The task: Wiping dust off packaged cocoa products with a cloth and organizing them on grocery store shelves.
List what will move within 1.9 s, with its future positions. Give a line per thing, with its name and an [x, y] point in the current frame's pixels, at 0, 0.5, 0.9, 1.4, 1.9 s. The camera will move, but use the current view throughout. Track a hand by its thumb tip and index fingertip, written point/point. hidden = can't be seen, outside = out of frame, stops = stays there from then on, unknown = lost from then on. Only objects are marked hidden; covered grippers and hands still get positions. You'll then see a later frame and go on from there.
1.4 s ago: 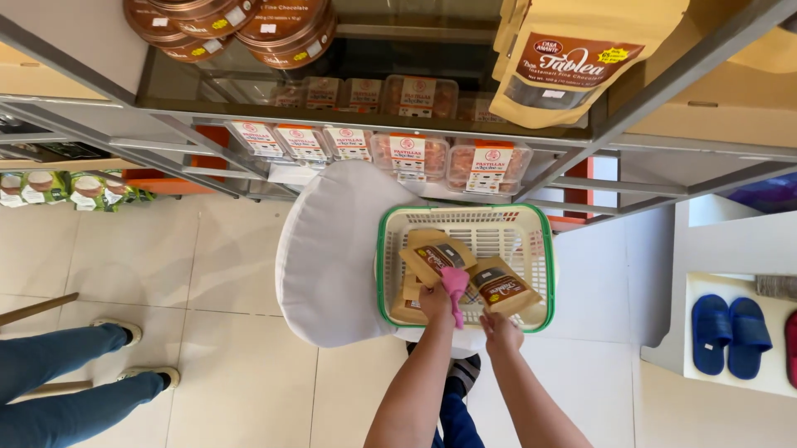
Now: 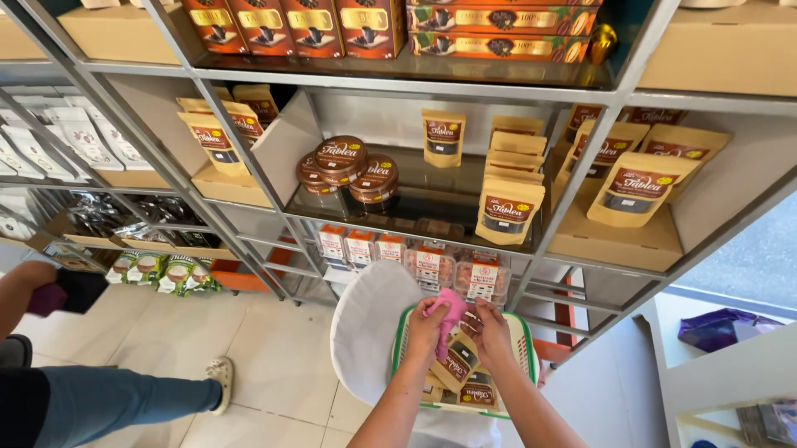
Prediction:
pink cloth: [447, 314] [453, 285] [435, 226] [424, 173] [419, 165]
left hand: [447, 303]/[444, 301] [452, 277]/[448, 267] [435, 227]/[429, 212] [422, 178]/[414, 162] [417, 170]/[412, 156]
right hand: [481, 303]/[476, 300] [479, 280]/[475, 274] [456, 221]/[456, 213] [461, 171]/[469, 164] [463, 141]/[468, 138]

